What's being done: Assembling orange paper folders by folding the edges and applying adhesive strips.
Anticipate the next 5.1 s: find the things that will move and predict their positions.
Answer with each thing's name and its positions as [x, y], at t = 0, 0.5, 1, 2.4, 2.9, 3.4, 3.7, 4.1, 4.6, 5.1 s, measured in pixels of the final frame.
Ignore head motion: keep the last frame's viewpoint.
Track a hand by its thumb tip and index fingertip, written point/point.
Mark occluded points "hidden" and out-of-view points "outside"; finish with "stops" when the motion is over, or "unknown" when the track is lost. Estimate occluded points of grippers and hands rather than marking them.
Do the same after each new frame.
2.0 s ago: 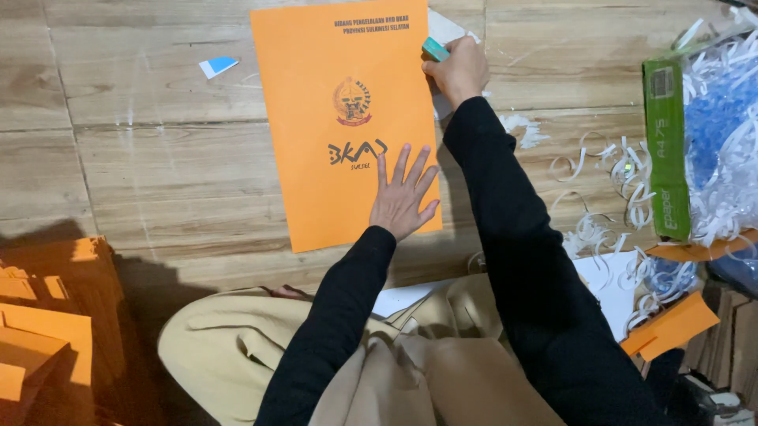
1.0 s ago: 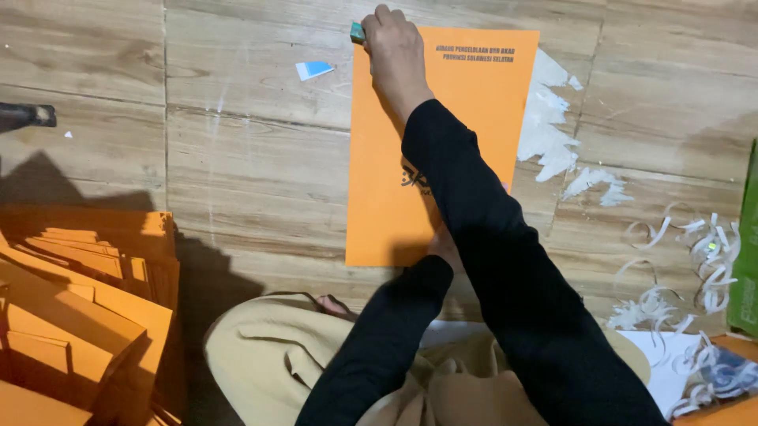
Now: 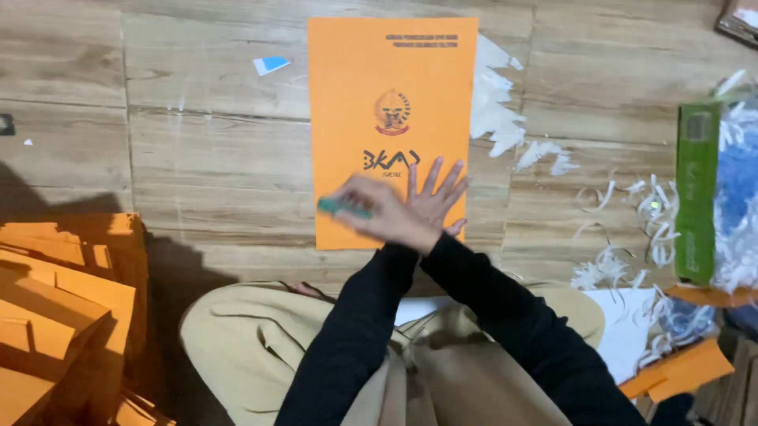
small green rectangular creasing tool: [341, 208] [451, 217] [542, 224] stops
orange printed paper folder: [391, 134] [388, 143] [381, 139] [353, 327] [353, 327] hidden hidden hidden hidden hidden
orange printed paper folder: hidden hidden hidden hidden [157, 236] [385, 158] [403, 161] [408, 165] [409, 165] [384, 172]
left hand: [462, 217]/[468, 181] [445, 214]/[450, 180] [357, 225]/[326, 195] outside outside [347, 228]/[313, 199] [387, 235]/[365, 195] [393, 236]/[373, 195] [397, 245]/[357, 198] [323, 211]/[310, 211]
right hand: [342, 218]/[343, 201] [503, 218]/[524, 196] [424, 258]/[436, 222] unknown

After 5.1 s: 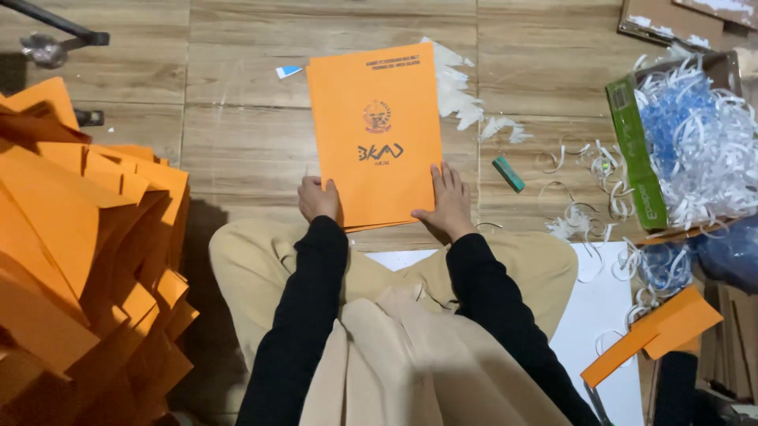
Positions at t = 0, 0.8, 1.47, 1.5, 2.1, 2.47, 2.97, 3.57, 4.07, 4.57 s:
orange printed paper folder: [377, 135] [395, 123] [415, 130] [414, 132] [398, 135] [412, 119] stops
orange printed paper folder: hidden hidden hidden hidden hidden hidden outside outside [261, 120] [369, 166]
left hand: [330, 181]/[319, 183] [337, 168]/[334, 148] [345, 147]/[346, 126] [343, 148]/[342, 128] [330, 207]/[312, 175] [283, 242]/[284, 228] [224, 221]/[223, 199] [194, 137]/[211, 109] [102, 323]/[188, 225] [326, 232]/[329, 196]
right hand: [410, 216]/[433, 166] [420, 212]/[436, 175] [414, 142]/[430, 84] [410, 142]/[429, 84] [308, 117]/[313, 83] unknown

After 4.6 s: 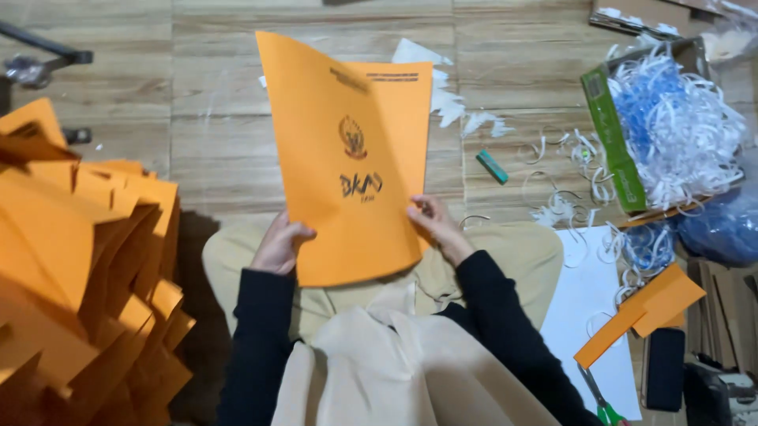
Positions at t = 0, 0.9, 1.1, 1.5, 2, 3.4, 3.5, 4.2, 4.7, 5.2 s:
small green rectangular creasing tool: [491, 167] [491, 167] [491, 167] [491, 167] [491, 167] [491, 167] [491, 167] [474, 146] [433, 63] [441, 167]
orange printed paper folder: [352, 166] [373, 138] [364, 130] [370, 128] [363, 134] [357, 153] [359, 151] stops
left hand: [314, 232]/[314, 197] [390, 181]/[354, 153] [411, 178]/[396, 171] [346, 146]/[348, 138] [367, 158]/[368, 147] [318, 176]/[294, 158] [330, 176]/[302, 149] [430, 174]/[429, 132] [429, 173]/[416, 122] [417, 157]/[413, 125]
right hand: [407, 209]/[414, 199] [418, 181]/[422, 164] [417, 180]/[414, 161] [429, 158]/[425, 131] [421, 151]/[417, 141] [406, 169]/[419, 164] [411, 166]/[422, 159] [469, 158]/[474, 149] [435, 75]/[437, 62] [447, 172]/[444, 166]

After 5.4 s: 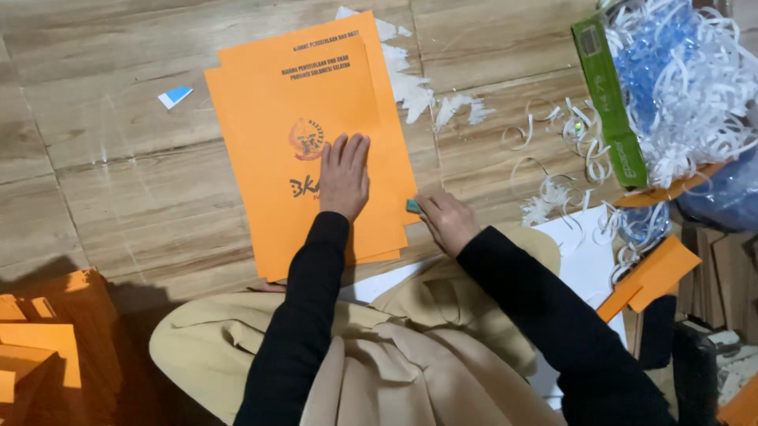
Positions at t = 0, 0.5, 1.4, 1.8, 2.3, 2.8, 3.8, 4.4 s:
small green rectangular creasing tool: [415, 206] [350, 57] [474, 217] stops
orange printed paper folder: [308, 161] [308, 161] [307, 148] [317, 167] [323, 151] [343, 203] [330, 160] [382, 140]
left hand: [365, 169]/[366, 137] [355, 170]/[344, 138] [252, 186]/[230, 181] [267, 185]/[240, 184] [279, 185]/[265, 175] [272, 219]/[213, 203] [289, 205]/[270, 201] [295, 315]/[277, 294]
right hand: [417, 215]/[414, 202] [358, 73]/[360, 63] [424, 192]/[438, 175] [384, 211]/[403, 185] [400, 183]/[409, 161] [413, 173]/[430, 146] [392, 200]/[410, 187] [180, 351]/[167, 318]

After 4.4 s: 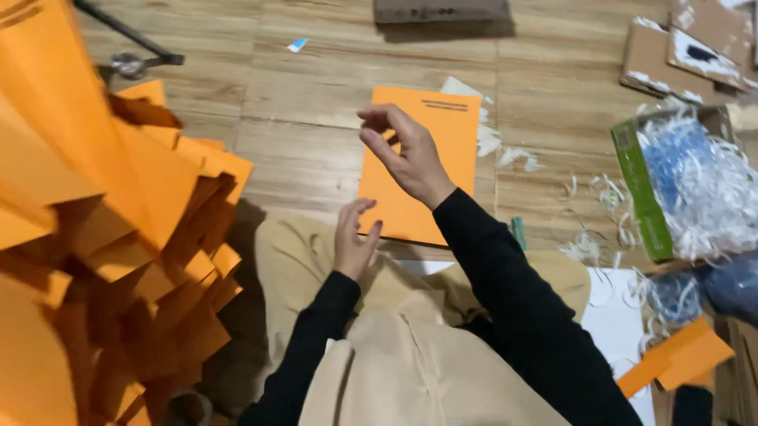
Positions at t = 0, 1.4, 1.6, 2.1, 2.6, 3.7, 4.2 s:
orange printed paper folder: hidden [372, 158] [394, 166] [403, 149] [417, 144] [416, 159] [419, 153]
left hand: [378, 222]/[372, 202] [296, 219]/[284, 198] [394, 210]/[357, 165] [438, 234]/[443, 200] [399, 182]/[400, 182] [451, 226]/[451, 225] [456, 229]/[456, 225]
right hand: [363, 135]/[363, 118] [456, 150]/[455, 129] [455, 171]/[456, 159] [467, 170]/[462, 162] [443, 203]/[451, 186] [465, 206]/[464, 189] [460, 201]/[461, 198]

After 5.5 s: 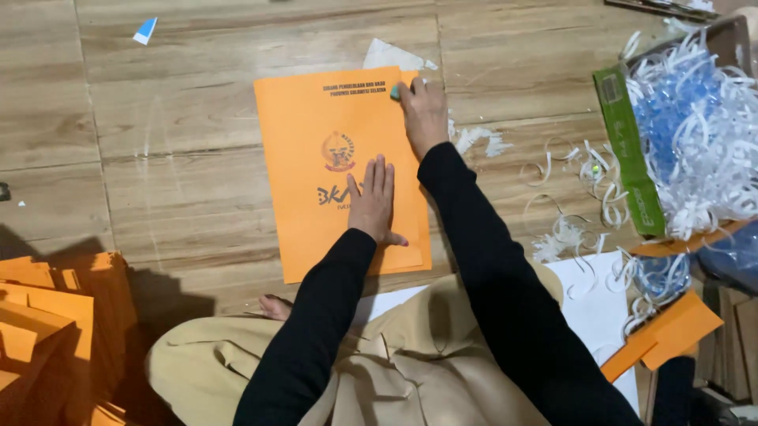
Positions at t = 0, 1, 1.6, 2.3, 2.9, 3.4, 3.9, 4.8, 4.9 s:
small green rectangular creasing tool: [398, 91] [530, 238] [530, 238] [530, 238] [530, 238] [530, 238] hidden hidden hidden
orange printed paper folder: [341, 175] [343, 169] [351, 154] [349, 198] [347, 133] [322, 212] stops
left hand: [405, 245]/[390, 166] [302, 209]/[277, 194] [284, 217]/[275, 208] [288, 219]/[234, 195] [309, 201]/[290, 192] outside outside outside outside
right hand: [400, 98]/[400, 88] [414, 200]/[432, 195] [407, 202]/[418, 185] [419, 185]/[423, 173] [413, 202]/[426, 196] [261, 239]/[261, 225] outside unknown

